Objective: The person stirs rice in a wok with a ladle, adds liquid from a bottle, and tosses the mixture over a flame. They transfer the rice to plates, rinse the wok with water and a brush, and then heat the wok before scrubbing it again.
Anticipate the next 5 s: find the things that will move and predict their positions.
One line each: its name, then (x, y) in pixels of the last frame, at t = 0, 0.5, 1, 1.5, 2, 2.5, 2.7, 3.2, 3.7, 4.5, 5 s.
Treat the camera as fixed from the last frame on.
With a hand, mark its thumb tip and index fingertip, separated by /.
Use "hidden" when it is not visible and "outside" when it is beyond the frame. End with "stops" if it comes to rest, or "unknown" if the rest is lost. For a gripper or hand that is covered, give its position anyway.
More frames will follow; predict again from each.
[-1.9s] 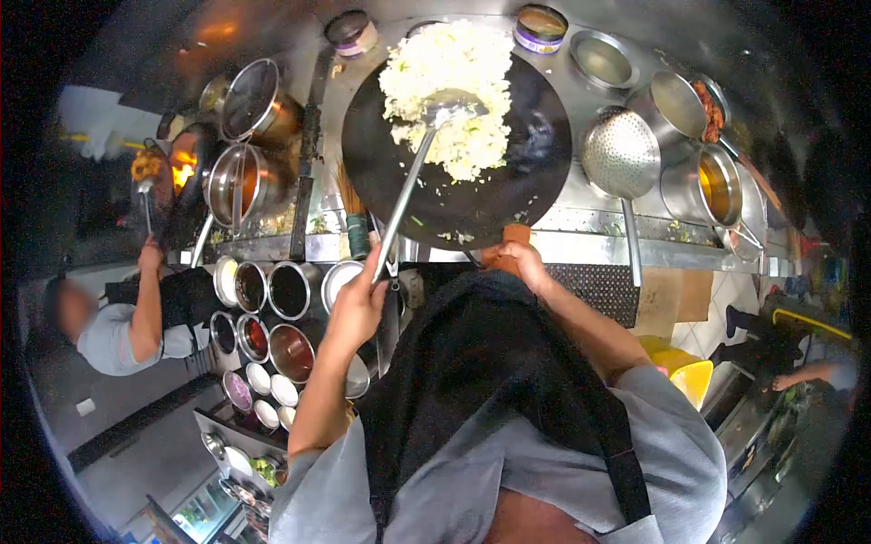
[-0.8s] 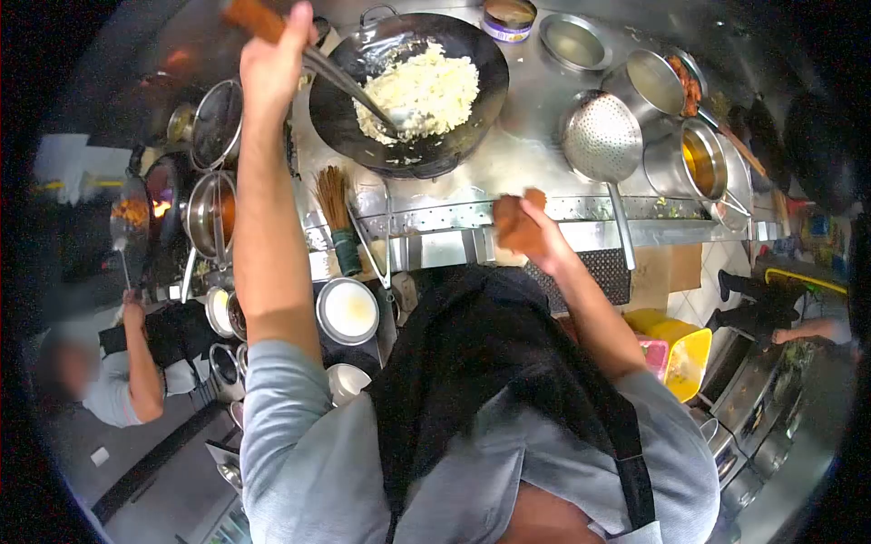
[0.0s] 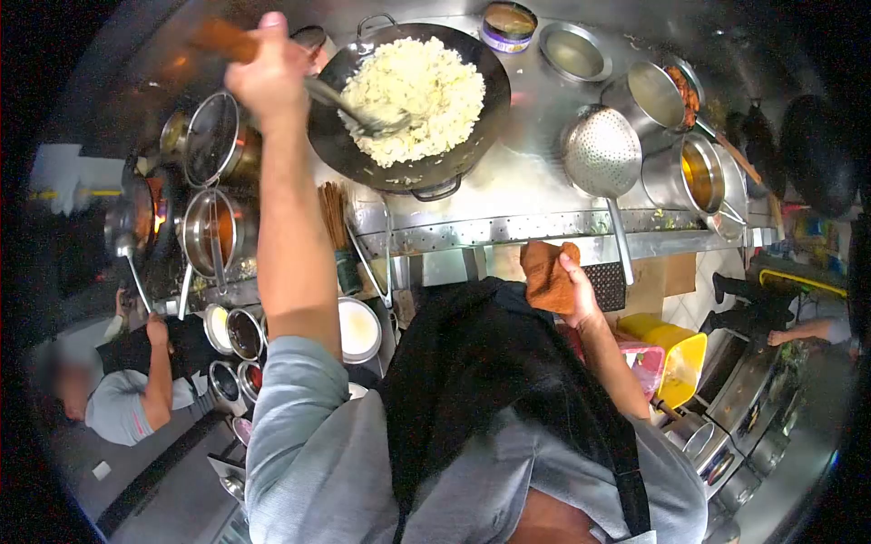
black wok: (410, 106) (414, 104) (411, 127) (435, 173) (446, 166) (434, 149) (444, 173) (423, 113) (421, 106) stops
metal ladle with wooden handle: (320, 91) (347, 69) (330, 80) (338, 130) (364, 179) (354, 139) (328, 105) (356, 84) (379, 63) (377, 33) (370, 57)
orange cloth: (547, 276) (450, 190) (458, 210) (489, 272) (470, 244) (453, 223) (487, 273) (445, 193) stops
fried rice: (415, 99) (408, 96) (416, 124) (439, 169) (469, 193) (448, 179) (454, 170) (427, 112) (422, 103) (420, 104) (407, 117)
left hand: (277, 22)/(284, 44) (310, 6)/(312, 18) outside/(262, 17) (211, 31)/(228, 53) (286, 78)/(290, 117) (280, 70)/(287, 94) outside/(226, 7) outside/(322, 18) outside/(358, 1) outside outside/(336, 6)
right hand: (565, 253)/(542, 255) (448, 167)/(441, 182) (458, 198)/(448, 203) (483, 270)/(469, 259) (468, 232)/(459, 230) (453, 211)/(447, 210) (486, 261)/(473, 249) (446, 180)/(436, 180) stops

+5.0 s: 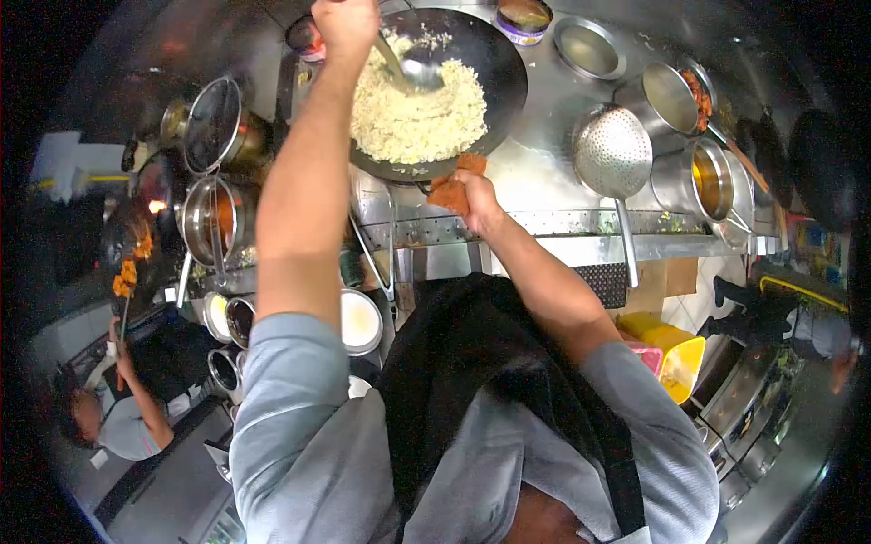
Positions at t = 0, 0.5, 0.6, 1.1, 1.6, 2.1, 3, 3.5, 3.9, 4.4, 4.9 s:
black wok: (427, 94) (421, 93) (425, 92) (412, 96) (423, 134) (437, 148) (429, 105) (419, 97) (419, 97) (419, 97) (423, 133)
metal ladle with wooden handle: (381, 45) (326, 64) (362, 102) (385, 186) (365, 216) (390, 226) (359, 195) (384, 170) (349, 161) (347, 146) (370, 217)
orange cloth: (453, 186) (455, 187) (455, 187) (455, 186) (465, 238) (489, 259) (475, 198) (556, 277) (516, 248) (508, 244) (468, 215)
fried rice: (418, 109) (424, 96) (431, 90) (393, 109) (405, 141) (421, 125) (446, 116) (432, 102) (432, 102) (432, 102) (431, 160)
left hand: outside outside/(268, 19) (327, 25)/(341, 52) (371, 217)/(385, 199) (358, 301)/(348, 261) (384, 314)/(371, 274) (366, 296)/(344, 248) (379, 234)/(369, 202) (356, 235)/(335, 201) (366, 209)/(347, 182) (329, 312)/(332, 267)
right hand: (452, 172)/(442, 172) (456, 172)/(444, 175) (455, 171)/(441, 175) (449, 173)/(438, 179) (465, 226)/(451, 224) (490, 253)/(473, 252) (476, 183)/(472, 184) (571, 259)/(558, 261) (513, 241)/(516, 233) (518, 225)/(500, 224) (468, 196)/(459, 190)

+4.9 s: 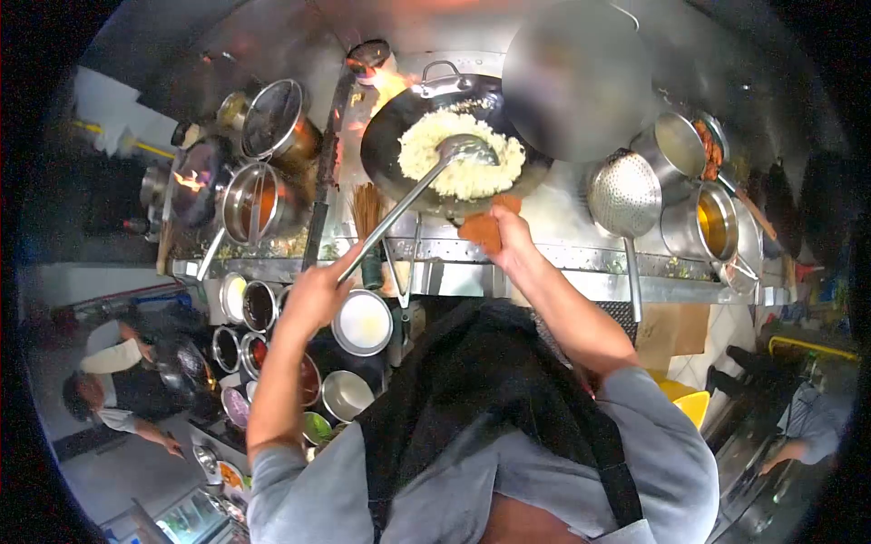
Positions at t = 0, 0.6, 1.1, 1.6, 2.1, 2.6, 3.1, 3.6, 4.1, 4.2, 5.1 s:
black wok: (456, 144) (450, 146) (466, 146) (468, 129) (456, 114) (456, 114) (452, 115) (450, 115) (453, 136) (455, 144) (470, 151)
metal ladle with wooden handle: (401, 208) (397, 249) (411, 238) (406, 156) (395, 49) (401, 92) (388, 56) (394, 60) (362, 100) (356, 106) (409, 132)
orange cloth: (486, 226) (482, 221) (484, 226) (484, 208) (565, 300) (529, 261) (474, 208) (475, 209) (499, 227) (509, 246) (487, 230)
fried rice: (460, 155) (459, 169) (474, 158) (480, 131) (464, 108) (450, 109) (454, 109) (451, 111) (460, 134) (462, 139) (486, 166)
left hand: (348, 286)/(360, 244) (362, 326)/(363, 284) (375, 313)/(378, 274) (324, 143)/(377, 156) outside/(375, 9) (374, 46)/(371, 56) (367, 10)/(367, 23) (355, 6)/(357, 16) (308, 27)/(304, 41) (299, 21)/(291, 38) (361, 50)/(360, 82)
right hand: (487, 208)/(481, 203) (482, 210)/(477, 210) (488, 217)/(482, 217) (486, 192)/(480, 197) (572, 281)/(562, 289) (544, 237)/(524, 250) (473, 193)/(464, 200) (476, 194)/(467, 195) (495, 210)/(486, 208) (504, 217)/(494, 215) (492, 226)/(481, 227)

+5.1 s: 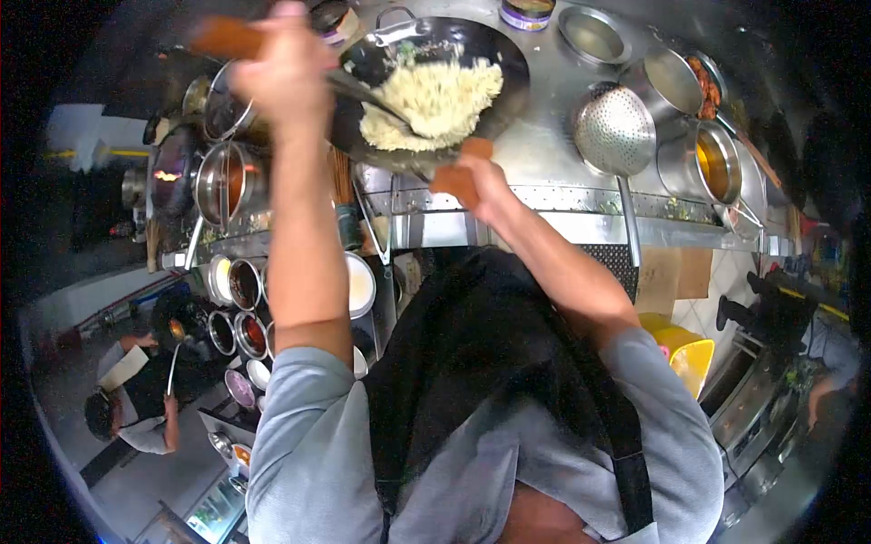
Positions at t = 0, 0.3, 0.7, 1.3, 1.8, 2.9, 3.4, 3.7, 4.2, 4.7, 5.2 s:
black wok: (427, 92) (437, 115) (434, 107) (416, 69) (416, 69) (416, 69) (416, 69) (412, 71) (415, 67) (407, 78) (428, 117)
metal ladle with wooden handle: (336, 82) (285, 73) (276, 23) (351, 37) (350, 8) (337, 0) (343, 15) (314, 35) (350, 61) (381, 147) (380, 175)
orange cloth: (459, 175) (495, 221) (487, 211) (489, 179) (562, 255) (547, 243) (528, 230) (448, 154) (450, 150) (457, 156) (484, 225)
fried rice: (431, 103) (426, 82) (424, 77) (414, 60) (416, 63) (410, 77) (412, 76) (413, 76) (415, 64) (410, 79) (417, 72)
left hand: (269, 11)/(272, 43) (205, 13)/(209, 45) unknown
right hand: (462, 170)/(454, 172) (487, 199)/(475, 198) (482, 192)/(470, 192) (490, 160)/(485, 168) (561, 239)/(553, 241) (561, 224)/(539, 229) (542, 206)/(519, 217) (454, 131)/(443, 147) (447, 131)/(441, 136) (453, 146)/(446, 147) (481, 223)/(469, 213)

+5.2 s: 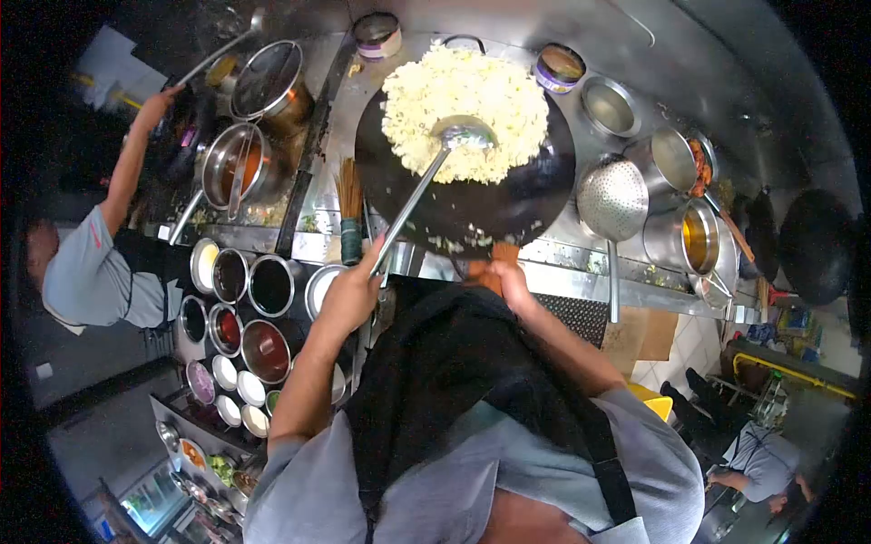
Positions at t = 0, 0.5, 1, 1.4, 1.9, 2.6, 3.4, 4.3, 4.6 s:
black wok: (465, 156) (471, 172) (468, 155) (461, 113) (461, 113) (454, 106) (469, 144) (492, 158) (478, 155)
metal ladle with wooden handle: (412, 200) (419, 210) (425, 198) (412, 157) (418, 173) (384, 176) (394, 217) (353, 209) (423, 239)
orange cloth: (491, 267) (499, 275) (494, 262) (501, 214) (529, 288) (473, 189) (488, 241) (519, 267) (519, 267)
fried rice: (464, 112) (472, 111) (474, 110) (474, 113) (463, 109) (457, 113) (471, 135) (484, 154) (482, 166)
left hand: (378, 285)/(380, 239) (387, 293)/(387, 248) (387, 291)/(386, 245) (393, 195)/(391, 180) (364, 219)/(379, 183) (341, 254)/(344, 215) (345, 300)/(355, 254) (337, 288)/(327, 244) (399, 303)/(403, 266)
right hand: (490, 264)/(479, 253) (497, 267)/(490, 251) (493, 259)/(488, 247) (506, 195)/(496, 197) (540, 269)/(526, 276) (473, 178)/(465, 180) (490, 231)/(481, 231) (516, 255)/(514, 241) (517, 256)/(517, 242)

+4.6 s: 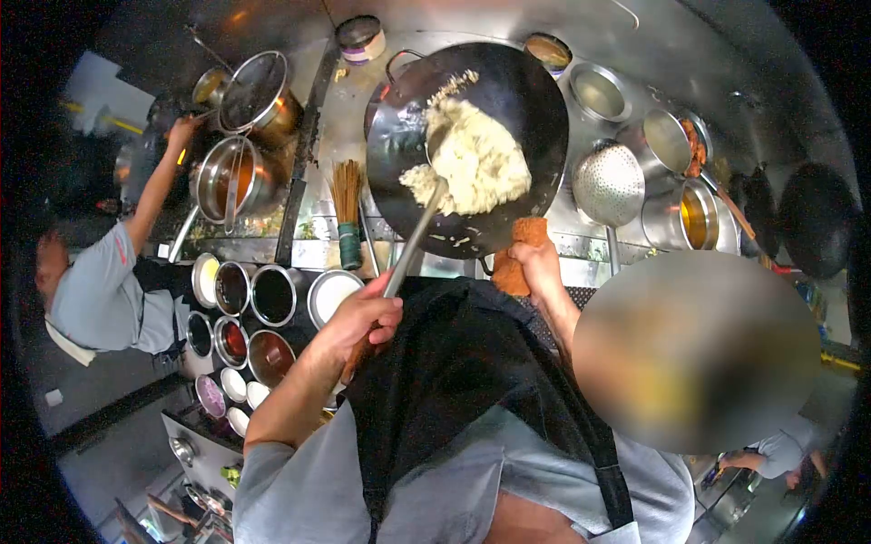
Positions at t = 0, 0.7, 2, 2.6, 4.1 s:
black wok: (467, 150) (491, 166) (535, 493) (566, 487) outside
metal ladle with wooden handle: (418, 238) (461, 282) (520, 535) outside outside
orange cloth: (517, 260) (552, 253) (602, 423) (637, 414) (538, 484)
fried rice: (472, 160) (481, 181) (518, 468) (515, 485) (486, 534)
left hand: (398, 304)/(400, 266) (462, 330)/(458, 296) (556, 516)/(535, 531) (632, 516)/(605, 532) outside
right hand: (514, 248)/(514, 234) (546, 248)/(536, 245) (597, 433)/(584, 428) (629, 428)/(606, 423) (532, 493)/(524, 488)

